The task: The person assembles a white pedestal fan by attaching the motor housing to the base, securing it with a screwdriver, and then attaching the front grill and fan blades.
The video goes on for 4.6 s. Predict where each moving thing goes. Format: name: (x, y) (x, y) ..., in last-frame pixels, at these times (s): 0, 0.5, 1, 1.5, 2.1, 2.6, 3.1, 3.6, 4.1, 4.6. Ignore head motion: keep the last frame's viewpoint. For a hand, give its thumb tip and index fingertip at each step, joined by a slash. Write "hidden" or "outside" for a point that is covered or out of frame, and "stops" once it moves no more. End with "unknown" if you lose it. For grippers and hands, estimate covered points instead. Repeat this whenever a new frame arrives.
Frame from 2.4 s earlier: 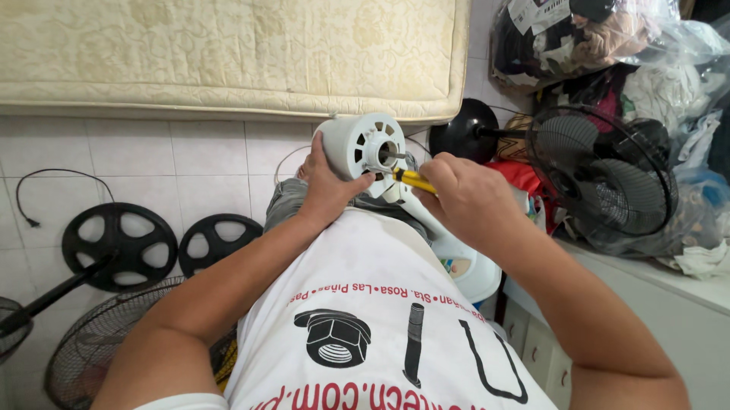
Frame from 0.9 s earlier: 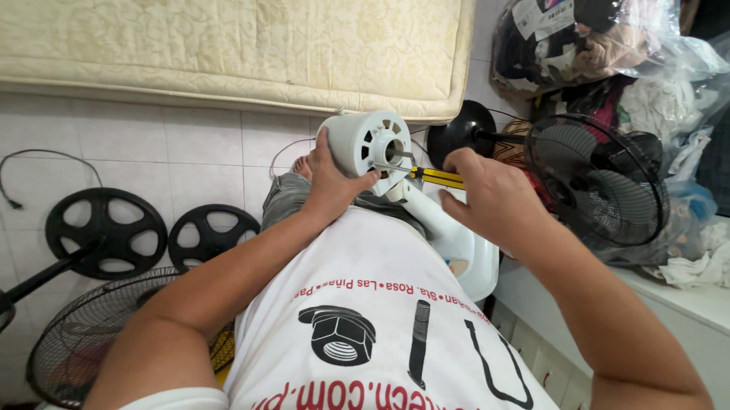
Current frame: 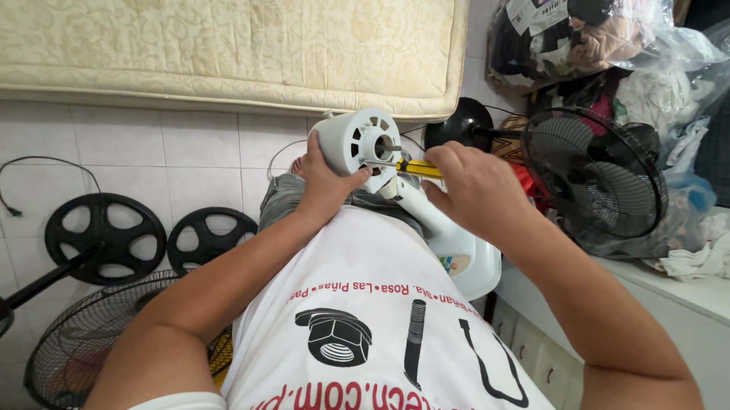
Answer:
white pedestal fan body: (363, 146) (366, 146) (366, 146) (364, 148) (362, 146) (365, 146) (362, 144) (357, 146) (353, 152) (337, 149)
yellow and black screwdriver: (412, 166) (409, 169) (403, 165) (409, 164) (400, 167) (391, 165) (401, 162) (401, 175) (398, 190) (396, 200)
left hand: (369, 174)/(313, 130) (368, 175)/(312, 131) (369, 176)/(311, 131) (369, 176)/(312, 131) (367, 174)/(309, 130) (367, 176)/(309, 131) (364, 174)/(308, 130) (360, 174)/(305, 132) (350, 177)/(306, 132) (328, 165)/(292, 141)
right hand: (425, 181)/(439, 169) (412, 184)/(432, 167) (402, 176)/(428, 167) (419, 177)/(436, 161) (409, 183)/(426, 166) (396, 178)/(413, 169) (412, 176)/(426, 164) (422, 191)/(413, 170) (402, 179)/(400, 178) (380, 219)/(387, 187)

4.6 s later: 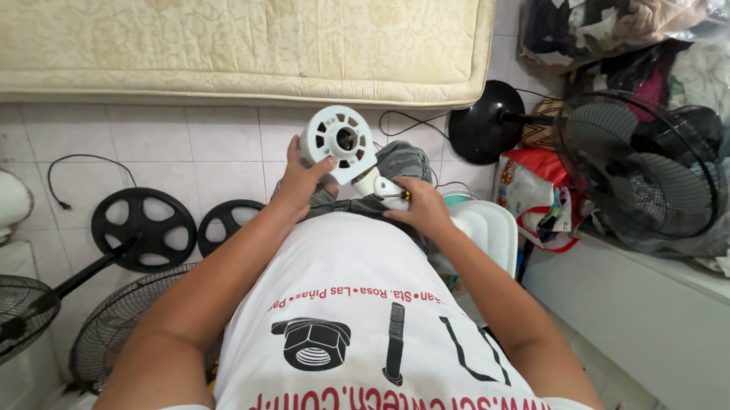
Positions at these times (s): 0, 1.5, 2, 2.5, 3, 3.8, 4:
white pedestal fan body: (343, 145) (382, 191) (385, 204) (378, 179) (371, 170) (379, 166) (376, 167)
yellow and black screwdriver: (405, 196) (478, 232) (469, 217) (457, 224) (435, 217) (425, 218) (416, 210)
left hand: (333, 162)/(299, 138) (370, 98)/(405, 136) (352, 222)/(375, 144) (358, 218)/(322, 159) (362, 190)/(345, 154) (356, 185)/(342, 138) (352, 184)/(338, 133)
right hand: (388, 216)/(395, 183) (464, 269)/(445, 227) (464, 247)/(444, 223) (441, 252)/(432, 222) (425, 235)/(418, 220) (414, 234)/(415, 215) (420, 217)/(420, 212)

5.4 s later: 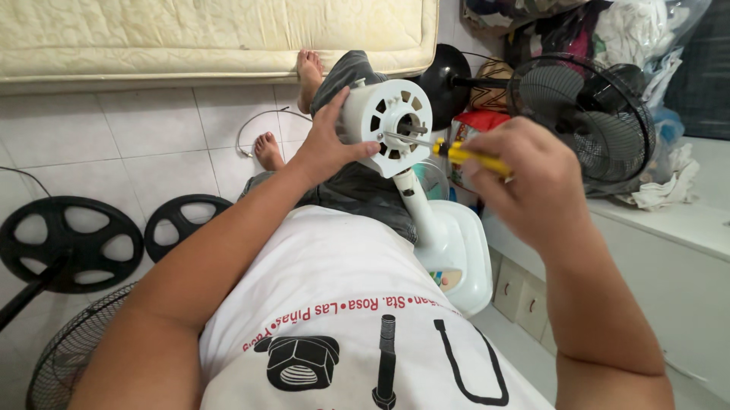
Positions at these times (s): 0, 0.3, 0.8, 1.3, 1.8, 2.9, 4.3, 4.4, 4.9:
yellow and black screwdriver: (454, 151) (434, 143) (476, 144) (441, 143) (438, 143) (434, 133) (414, 135) (416, 132) (418, 129)
right hand: (474, 162)/(475, 142) (458, 148)/(451, 126) (499, 147)/(502, 135) (455, 147)/(469, 135) (452, 149)/(461, 136) (454, 147)/(466, 126) (431, 149)/(447, 129) (430, 140)/(456, 124) (426, 141)/(449, 122)

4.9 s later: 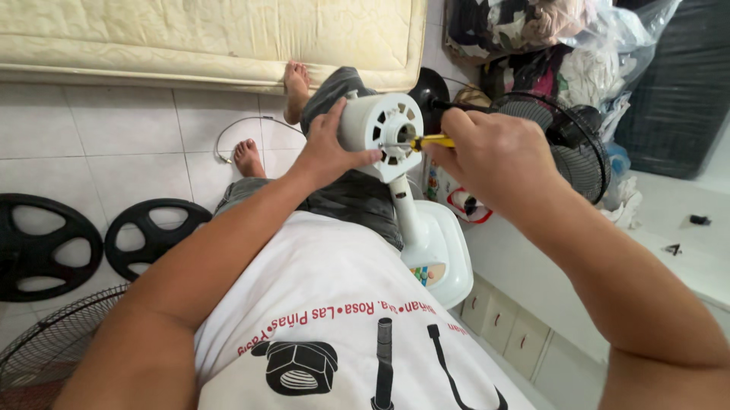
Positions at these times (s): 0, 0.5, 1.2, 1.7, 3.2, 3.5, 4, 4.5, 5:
white pedestal fan body: (384, 134) (385, 133) (384, 135) (384, 134) (379, 136) (378, 137) (373, 137) stops
yellow and black screwdriver: (423, 142) (427, 142) (430, 146) (428, 146) (417, 152) (419, 150) (408, 154) (401, 151) (401, 156)
left hand: (379, 159)/(340, 98) (378, 160)/(339, 97) (375, 159)/(338, 97) (376, 161)/(338, 97) (368, 166)/(335, 99) (366, 166)/(335, 98) (360, 164)/(334, 99) stops
right hand: (430, 154)/(452, 138) (438, 157)/(450, 135) (436, 151)/(460, 140) (435, 159)/(458, 142) (438, 170)/(447, 153) (421, 163)/(441, 149) (424, 168)/(434, 152) (423, 167)/(433, 152) (428, 178)/(430, 167)

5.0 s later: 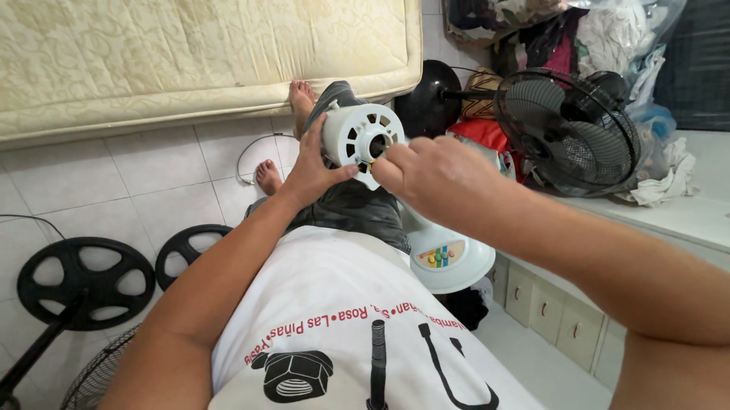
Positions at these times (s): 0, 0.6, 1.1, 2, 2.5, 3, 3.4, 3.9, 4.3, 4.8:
white pedestal fan body: (363, 141) (362, 141) (365, 142) (360, 143) (362, 142) (357, 145) (365, 156) (357, 164) (342, 199) (352, 210)
yellow and black screwdriver: (371, 164) (372, 164) (378, 164) (372, 163) (385, 158) (458, 135) (414, 157) (383, 172) (363, 202) (389, 212)
left hand: (354, 170)/(321, 113) (354, 169)/(320, 113) (356, 172)/(321, 114) (354, 173)/(319, 115) (354, 172)/(318, 116) (349, 173)/(314, 115) (359, 188)/(332, 110) (368, 178)/(335, 117) (343, 205)/(320, 162) (347, 218)/(317, 192)
right hand: (402, 181)/(400, 171) (392, 180)/(400, 169) (412, 180)/(404, 170) (407, 175)/(400, 165) (389, 172)/(410, 157) (465, 147)/(463, 131) (402, 161)/(400, 152) (387, 175)/(382, 169) (370, 204)/(364, 201) (394, 218)/(390, 212)

